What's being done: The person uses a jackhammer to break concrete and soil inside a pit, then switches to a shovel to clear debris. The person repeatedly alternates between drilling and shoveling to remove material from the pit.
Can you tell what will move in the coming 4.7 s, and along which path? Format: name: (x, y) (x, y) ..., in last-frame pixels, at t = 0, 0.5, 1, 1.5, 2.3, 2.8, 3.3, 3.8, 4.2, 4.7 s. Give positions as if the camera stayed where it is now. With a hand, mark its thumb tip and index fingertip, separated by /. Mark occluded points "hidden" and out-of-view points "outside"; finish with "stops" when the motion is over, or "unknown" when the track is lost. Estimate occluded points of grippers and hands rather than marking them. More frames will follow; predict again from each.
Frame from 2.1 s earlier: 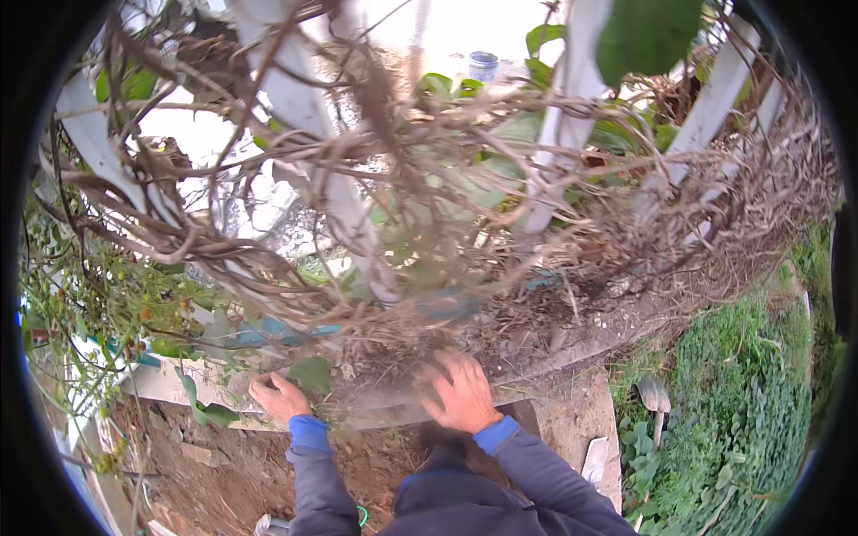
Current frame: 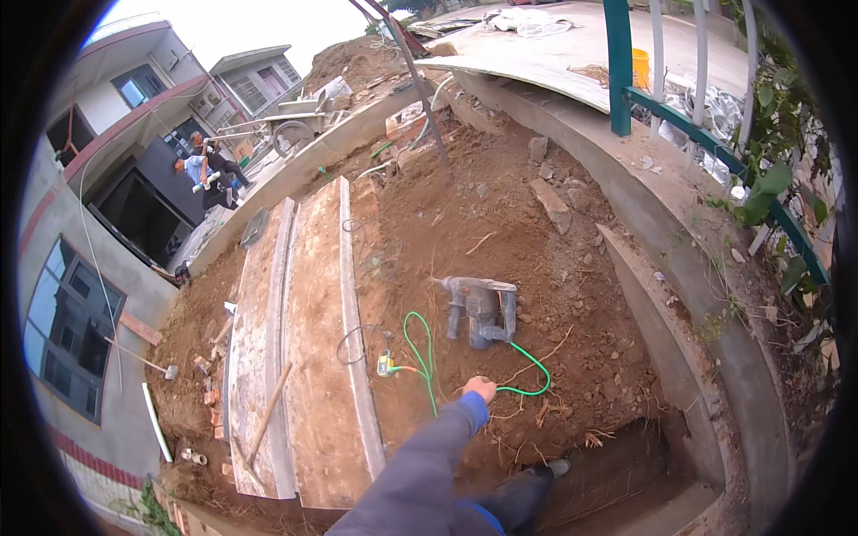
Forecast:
gray electric jackhammer with green cord: (479, 307) (480, 305) (446, 324) (424, 396) (608, 511) (589, 498) (596, 499) (588, 498) stops
left hand: (489, 384)/(488, 383) (511, 332)/(493, 330) (454, 325)/(450, 329) (379, 418)/(387, 403) (576, 524)/(591, 509) (517, 484)/(524, 481) (536, 473)/(539, 472) (569, 494)/(566, 498) (573, 497)/(571, 501) (599, 460)/(599, 456)
right hand: outside outside outside outside (596, 498)/(591, 496) (574, 499)/(577, 500) (589, 504)/(587, 508) (608, 491)/(607, 492) (592, 496)/(590, 498) (565, 519)/(569, 518)

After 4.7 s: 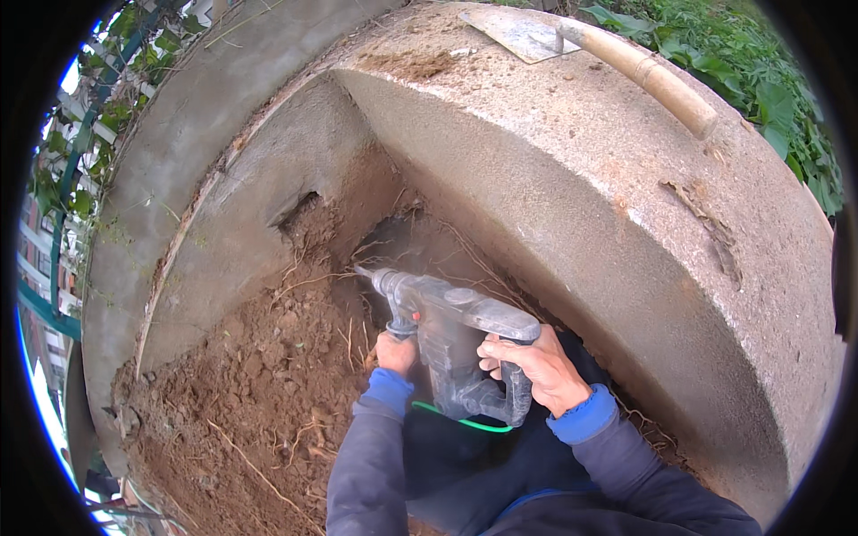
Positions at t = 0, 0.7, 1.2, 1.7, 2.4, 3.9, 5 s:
gray electric jackhammer with green cord: (453, 332) (446, 320) (441, 303) (449, 335) (442, 310) (444, 312) (441, 301)
left hand: (417, 327)/(416, 329) (406, 310)/(395, 306) (402, 298)/(389, 294) (407, 325)/(390, 323) (410, 311)/(394, 314) (420, 305)/(415, 310) (408, 296)/(399, 302)
right hand: (488, 350)/(487, 339) (491, 331)/(494, 329) (482, 317)/(485, 315) (496, 342)/(493, 338) (484, 313)/(487, 309) (460, 322)/(459, 312) (479, 315)/(480, 313)

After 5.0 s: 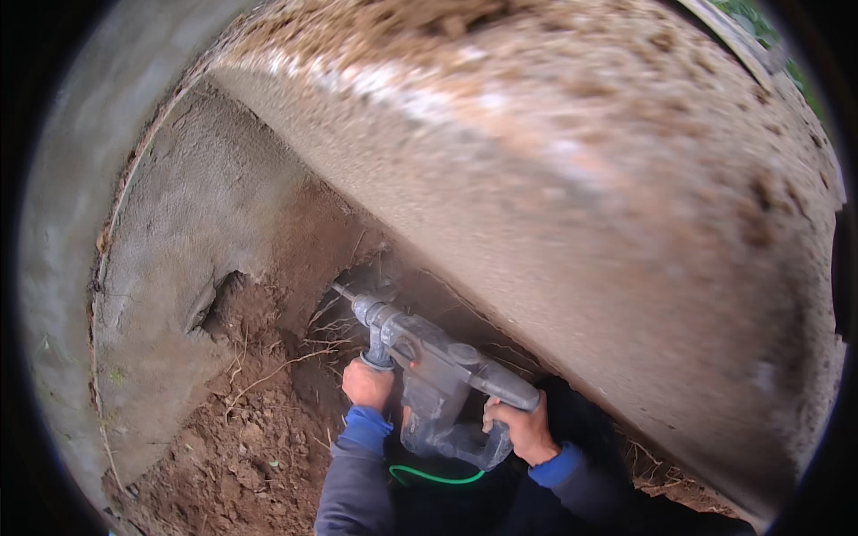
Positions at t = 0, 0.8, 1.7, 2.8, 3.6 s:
gray electric jackhammer with green cord: (434, 375) (447, 364) (414, 354) (426, 310) (437, 358)
left hand: (388, 361)/(377, 367) (411, 358)/(402, 358) (391, 335)/(389, 328) (397, 297)/(403, 294) (409, 339)/(394, 345)
right hand: (492, 408)/(493, 405) (492, 418)/(486, 409) (422, 406)/(422, 382) (416, 344)/(415, 330) (472, 411)/(474, 405)

